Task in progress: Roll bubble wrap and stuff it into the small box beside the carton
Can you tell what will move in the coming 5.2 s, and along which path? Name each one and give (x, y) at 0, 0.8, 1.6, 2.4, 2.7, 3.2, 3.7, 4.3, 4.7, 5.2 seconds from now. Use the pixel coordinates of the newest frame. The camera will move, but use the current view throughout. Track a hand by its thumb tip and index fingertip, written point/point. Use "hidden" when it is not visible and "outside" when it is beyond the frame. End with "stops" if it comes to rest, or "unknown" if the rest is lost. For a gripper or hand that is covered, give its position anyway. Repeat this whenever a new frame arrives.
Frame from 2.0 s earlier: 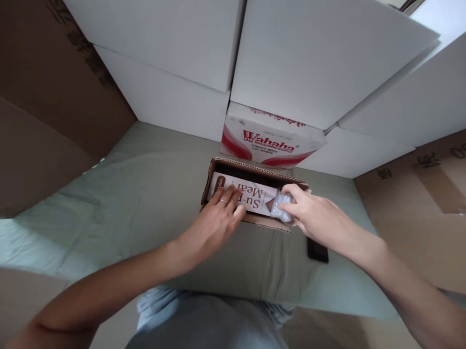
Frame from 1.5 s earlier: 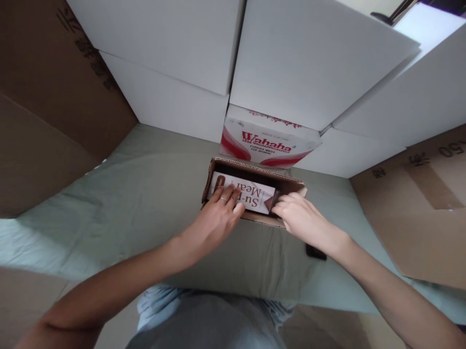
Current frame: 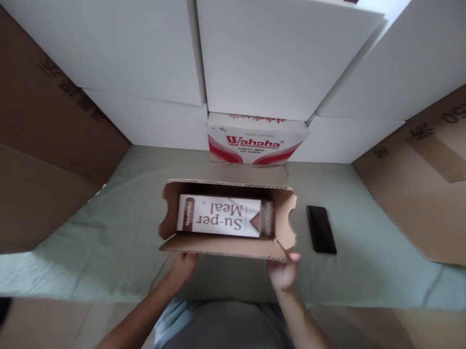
bubble wrap sheet: (267, 219) (267, 219) (270, 179) (292, 225) (253, 249) (249, 252) (244, 245) (240, 239) stops
small open cardboard box with Super Meal carton: (229, 219) (243, 177) stops
left hand: (205, 243)/(214, 222) (209, 211)/(213, 199) (239, 189)/(238, 191) (246, 231)/(255, 237) (250, 248)/(252, 244) (227, 247)/(227, 224) (210, 251)/(220, 232) (232, 245)/(230, 222) (231, 233)/(232, 214) (214, 274)/(224, 261)

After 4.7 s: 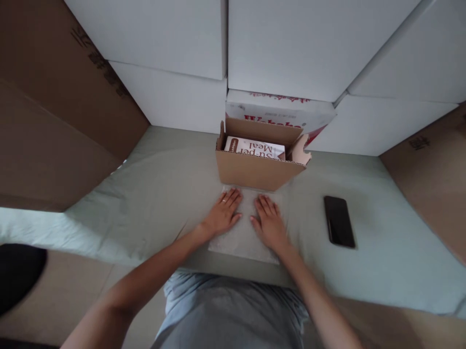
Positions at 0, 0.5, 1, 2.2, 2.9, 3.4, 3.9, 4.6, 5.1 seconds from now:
bubble wrap sheet: (245, 225) (247, 223) (248, 222) (248, 213) (249, 212) (248, 212) (250, 211) (251, 216) (249, 215)
left hand: (241, 214)/(243, 196) (223, 251)/(233, 240) (220, 252)/(230, 240) (220, 217)/(221, 212) (219, 216)/(220, 206) (218, 216)/(219, 205) (223, 227)/(230, 214) (222, 217)/(221, 220) (222, 213)/(222, 202)
right hand: (253, 216)/(255, 199) (256, 261)/(252, 234) (267, 258)/(261, 240) (275, 227)/(271, 217) (279, 229)/(276, 218) (275, 226)/(270, 217) (277, 228)/(276, 215) (280, 229)/(279, 222) (278, 219)/(280, 206)

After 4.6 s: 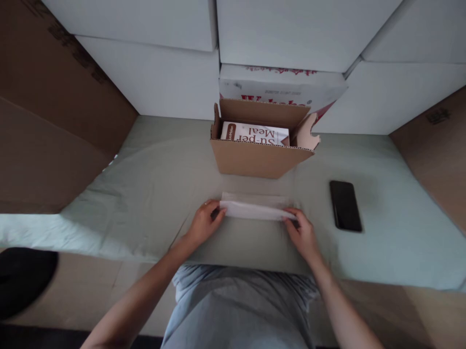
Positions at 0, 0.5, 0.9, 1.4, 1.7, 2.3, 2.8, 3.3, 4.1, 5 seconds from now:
bubble wrap sheet: (254, 207) (253, 205) (255, 206) (254, 208) (252, 222) (255, 225) (254, 217) (253, 210) (253, 210) (251, 205)
left hand: (224, 210)/(223, 212) (224, 205)/(223, 194) (229, 204)/(236, 195) (233, 214)/(231, 214) (239, 231)/(234, 227) (239, 253)/(251, 245) (244, 240)/(250, 235) (244, 219)/(246, 225) (242, 229)/(251, 210) (247, 203)/(246, 190)
right hand: (286, 218)/(284, 210) (282, 208)/(284, 194) (282, 210)/(274, 198) (271, 233)/(267, 217) (253, 252)/(245, 241) (260, 253)/(259, 251) (266, 246)/(260, 233) (263, 241)/(253, 227) (263, 228)/(252, 217) (257, 219)/(249, 203)

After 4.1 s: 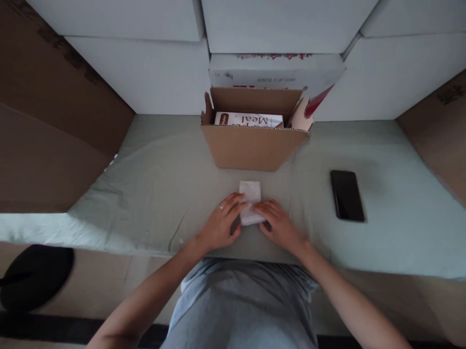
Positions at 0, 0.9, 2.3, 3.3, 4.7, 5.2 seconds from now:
bubble wrap sheet: (250, 203) (249, 198) (285, 200) (293, 140) (288, 133) (288, 133)
small open cardboard box with Super Meal carton: (254, 130) (254, 130) (254, 130) (255, 134) (256, 136) (267, 184)
left hand: (240, 222)/(248, 203) (245, 196)/(244, 184) (239, 231)/(238, 199) (245, 152)/(247, 161) (224, 157)/(217, 135) unknown
right hand: (262, 221)/(250, 209) (255, 211)/(247, 196) (285, 214)/(280, 200) (300, 137)/(289, 139) (313, 148)/(288, 142) (328, 214)/(302, 204)

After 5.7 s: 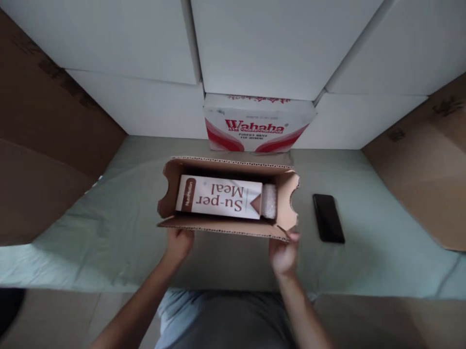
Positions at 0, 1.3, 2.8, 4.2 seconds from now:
bubble wrap sheet: (269, 201) (274, 160) hidden (251, 243)
small open cardboard box with Super Meal carton: (229, 198) (243, 162) (247, 157) (247, 157)
left hand: (200, 220)/(204, 213) (209, 202)/(202, 177) (229, 233)/(230, 212) (217, 232)/(225, 229)
right hand: (301, 229)/(284, 218) (277, 168)/(279, 166) unknown

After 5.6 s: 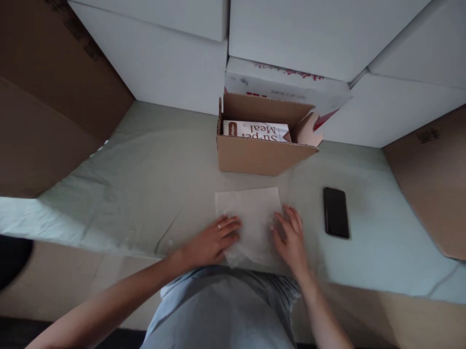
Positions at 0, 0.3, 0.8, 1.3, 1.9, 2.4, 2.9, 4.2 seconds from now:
bubble wrap sheet: (250, 224) (242, 220) (245, 215) (245, 214) (246, 213) (246, 213) (247, 208) (243, 207)
left hand: (230, 248)/(243, 241) (221, 242)/(228, 234) (219, 234)/(224, 236) (217, 219)/(217, 205) (231, 242)/(238, 224) (227, 230)/(236, 220) (219, 212)/(220, 213) (230, 210)/(235, 197)
right hand: (275, 229)/(273, 214) (266, 264)/(262, 236) (276, 243)/(272, 239) (275, 233)/(275, 218) (274, 232)/(270, 222) (269, 241)/(265, 224) (277, 219)/(277, 210) (249, 221)/(253, 198)

